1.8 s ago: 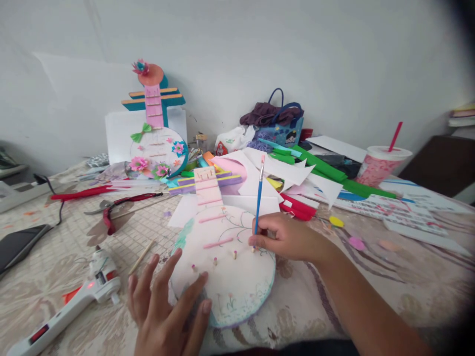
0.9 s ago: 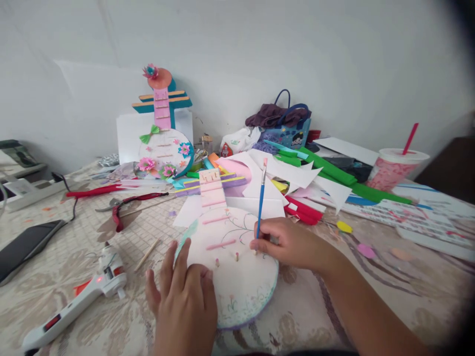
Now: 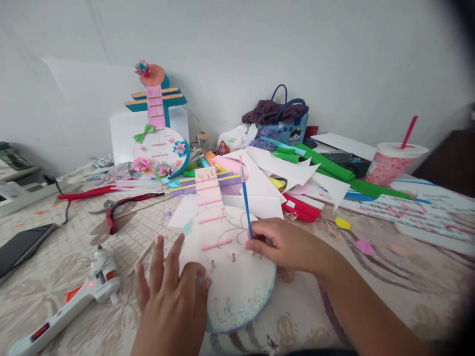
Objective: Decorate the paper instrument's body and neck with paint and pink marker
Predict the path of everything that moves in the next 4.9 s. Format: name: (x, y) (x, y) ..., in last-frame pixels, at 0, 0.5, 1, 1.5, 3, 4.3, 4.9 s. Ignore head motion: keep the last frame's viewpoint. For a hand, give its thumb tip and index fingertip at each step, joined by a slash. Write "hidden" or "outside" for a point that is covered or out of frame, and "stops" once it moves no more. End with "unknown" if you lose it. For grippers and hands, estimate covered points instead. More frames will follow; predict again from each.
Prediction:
blue-handled paintbrush: (246, 200) (245, 201) (242, 200) (239, 200) (244, 201) (271, 201) (278, 296)
left hand: (201, 275)/(202, 280) (198, 272)/(206, 282) (199, 268)/(198, 278) (199, 267)/(204, 270) (197, 270)/(203, 267) (199, 294)/(208, 284) (187, 298)/(194, 299)
right hand: (247, 244)/(264, 249) (247, 244)/(263, 249) (247, 245)/(262, 250) (247, 245)/(262, 249) (248, 243)/(264, 248) (246, 234)/(247, 239) (214, 278)/(215, 283)

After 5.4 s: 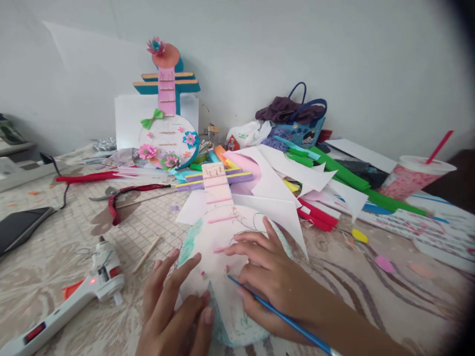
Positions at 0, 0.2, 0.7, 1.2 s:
blue-handled paintbrush: (289, 321) (274, 323) (258, 326) (262, 329)
right hand: (241, 290)/(241, 296) (236, 293)/(241, 300) (222, 301)/(225, 309) (226, 300)/(235, 306)

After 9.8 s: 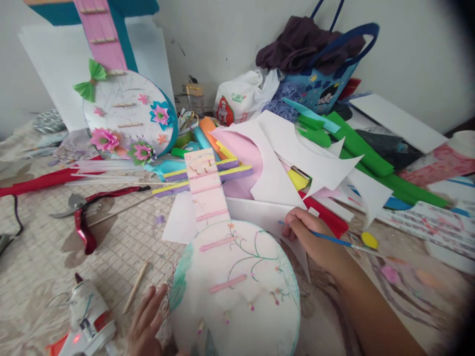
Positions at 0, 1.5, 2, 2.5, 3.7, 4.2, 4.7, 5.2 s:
blue-handled paintbrush: (330, 239) (343, 223) (315, 208) (310, 194) (311, 230) (307, 215) (360, 227) (317, 244)
right hand: (288, 219)/(286, 229) (294, 206)/(285, 201) (279, 208)/(279, 222) (275, 208)/(277, 219) (289, 262)/(291, 263) (294, 231)/(309, 190) (365, 221)/(317, 218) (319, 231)/(297, 248)

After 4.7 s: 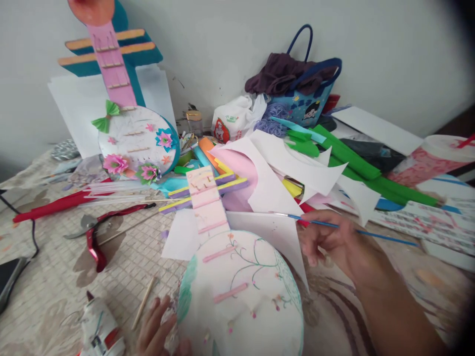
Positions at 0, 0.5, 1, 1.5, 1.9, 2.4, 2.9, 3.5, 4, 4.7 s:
blue-handled paintbrush: (341, 227) (308, 246) (298, 252) (297, 251) (299, 250) (300, 249) (311, 234) (283, 241) (272, 246) (269, 246)
right hand: (344, 222)/(306, 222) (307, 234)/(291, 252) (292, 240)/(280, 262) (291, 240)/(280, 260) (295, 238)/(283, 260) (293, 242)/(283, 261) (322, 222)/(297, 234) (280, 242)/(267, 237) (267, 248)/(252, 243) (265, 247)/(252, 245)

